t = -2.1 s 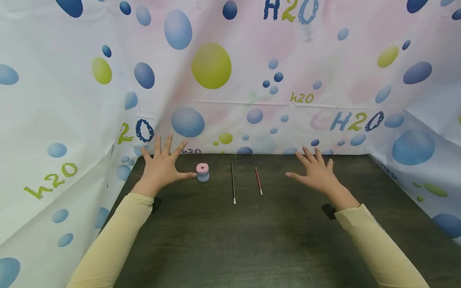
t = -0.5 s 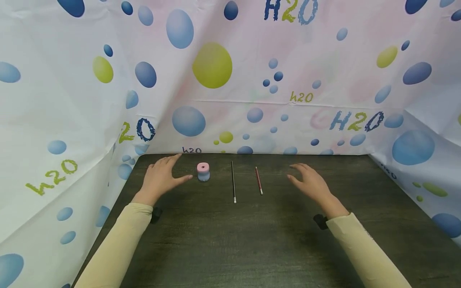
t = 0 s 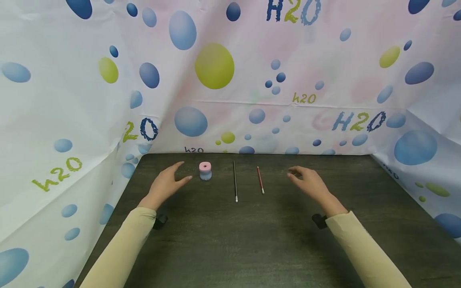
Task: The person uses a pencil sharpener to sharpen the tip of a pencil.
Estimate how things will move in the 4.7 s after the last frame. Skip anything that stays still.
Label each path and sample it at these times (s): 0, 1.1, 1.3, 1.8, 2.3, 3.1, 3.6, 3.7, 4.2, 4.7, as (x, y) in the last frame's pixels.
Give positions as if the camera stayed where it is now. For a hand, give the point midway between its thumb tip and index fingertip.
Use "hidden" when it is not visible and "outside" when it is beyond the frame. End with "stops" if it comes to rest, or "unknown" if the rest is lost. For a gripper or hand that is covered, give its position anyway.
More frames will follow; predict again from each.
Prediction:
left hand: (185, 170) (190, 171) (191, 170) (197, 170) (201, 170) stops
right hand: (288, 173) (282, 172) (280, 171) (276, 169) (270, 173) (264, 175) (262, 176) (262, 177) (261, 177) (259, 179)

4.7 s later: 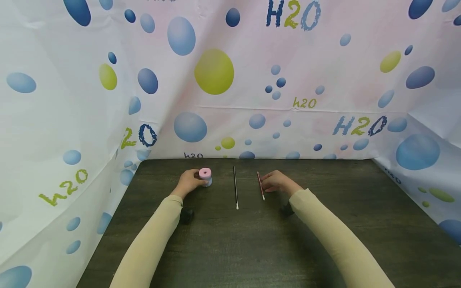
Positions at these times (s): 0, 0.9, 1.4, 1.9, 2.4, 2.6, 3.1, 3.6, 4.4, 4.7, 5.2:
blue pencil sharpener with pink top: (205, 177) (206, 177) (207, 177) (207, 176) (205, 175) (205, 176) (201, 173) (199, 169) stops
red pencil: (261, 186) (261, 185) (262, 186) (263, 182) (263, 181) (264, 181) (267, 178) (269, 172) (275, 172) stops
left hand: (203, 178) (203, 178) (204, 178) (203, 177) (202, 175) (202, 176) (199, 173) (197, 169) stops
right hand: (259, 184) (259, 185) (261, 184) (262, 180) (263, 178) (263, 179) (266, 175) (268, 169) (273, 168) stops

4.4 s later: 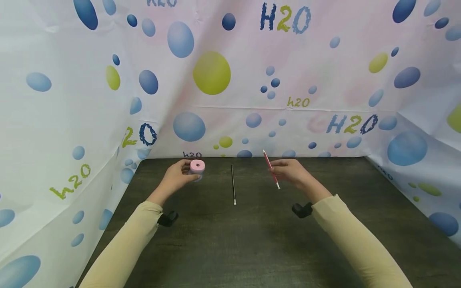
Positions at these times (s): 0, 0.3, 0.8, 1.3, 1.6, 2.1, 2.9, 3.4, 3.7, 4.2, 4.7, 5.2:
blue pencil sharpener with pink top: (197, 170) (199, 170) (200, 169) (203, 170) (205, 170) (213, 172) (221, 179) (221, 180) (223, 180) (226, 180) (226, 178) (228, 173)
red pencil: (272, 170) (273, 169) (272, 168) (268, 171) (261, 173) (256, 175) (252, 181) (248, 181) (247, 180) (249, 180) (248, 179) (250, 176)
left hand: (195, 169) (196, 170) (198, 169) (202, 170) (203, 171) (212, 173) (224, 180) (224, 180) (224, 179) (228, 180) (229, 181) (227, 167)
right hand: (270, 166) (270, 167) (270, 167) (266, 170) (260, 173) (256, 176) (251, 180) (248, 181) (247, 182) (246, 182) (245, 181) (247, 176)

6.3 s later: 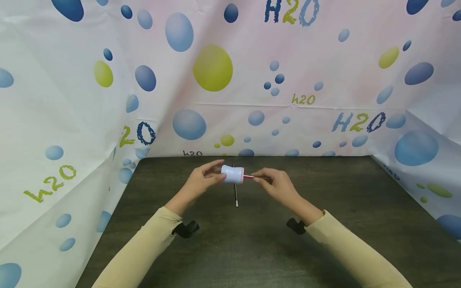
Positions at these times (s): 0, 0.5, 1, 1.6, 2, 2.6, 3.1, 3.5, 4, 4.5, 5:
blue pencil sharpener with pink top: (233, 174) (232, 177) (230, 176) (232, 179) (232, 180) (233, 181) (234, 179) (234, 178) (234, 182) stops
left hand: (225, 170) (224, 178) (223, 174) (226, 180) (227, 181) (226, 181) (227, 176) (225, 175) (225, 183) (228, 186) (227, 178)

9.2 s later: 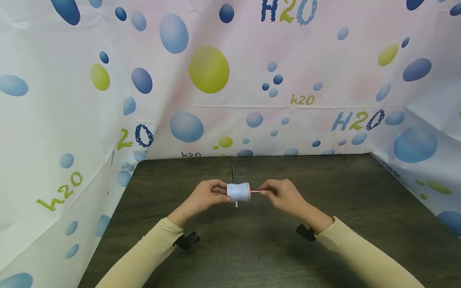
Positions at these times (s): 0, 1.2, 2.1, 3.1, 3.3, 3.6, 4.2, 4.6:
left hand: (229, 194) (230, 193) (230, 191) (226, 182) (228, 192) stops

